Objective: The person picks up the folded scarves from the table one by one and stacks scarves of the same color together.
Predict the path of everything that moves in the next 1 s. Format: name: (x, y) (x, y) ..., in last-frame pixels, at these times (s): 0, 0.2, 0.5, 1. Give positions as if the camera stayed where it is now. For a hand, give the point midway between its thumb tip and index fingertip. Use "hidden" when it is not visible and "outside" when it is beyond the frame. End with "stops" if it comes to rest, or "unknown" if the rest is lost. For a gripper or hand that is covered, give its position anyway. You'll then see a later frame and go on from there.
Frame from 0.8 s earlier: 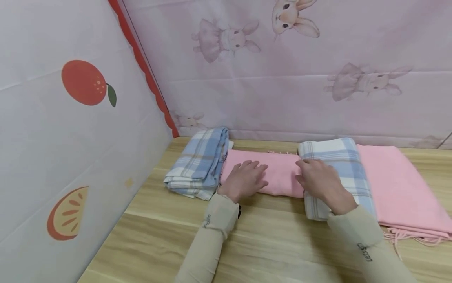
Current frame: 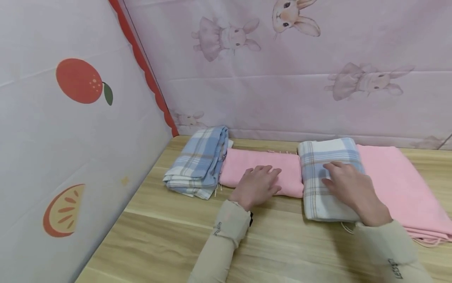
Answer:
left hand: (277, 179) (279, 180) (282, 181) (293, 181)
right hand: (321, 174) (329, 174) (342, 174) (361, 173)

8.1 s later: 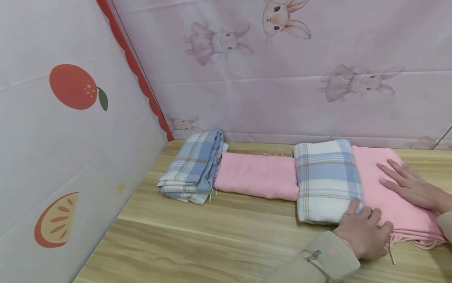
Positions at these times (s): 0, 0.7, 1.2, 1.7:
left hand: (386, 237) (393, 230) stops

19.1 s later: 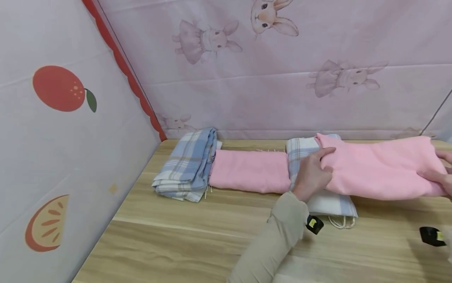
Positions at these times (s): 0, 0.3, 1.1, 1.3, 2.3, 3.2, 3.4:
folded pink scarf with fringe: (379, 168) (374, 166) (354, 160) (350, 159) (328, 156) (310, 155) (305, 155)
left hand: (327, 160) (322, 158) (306, 153) (303, 152) (285, 149) (268, 149) (265, 149)
right hand: (417, 157) (411, 158) (387, 148) (381, 148) (361, 146) (340, 146) (336, 146)

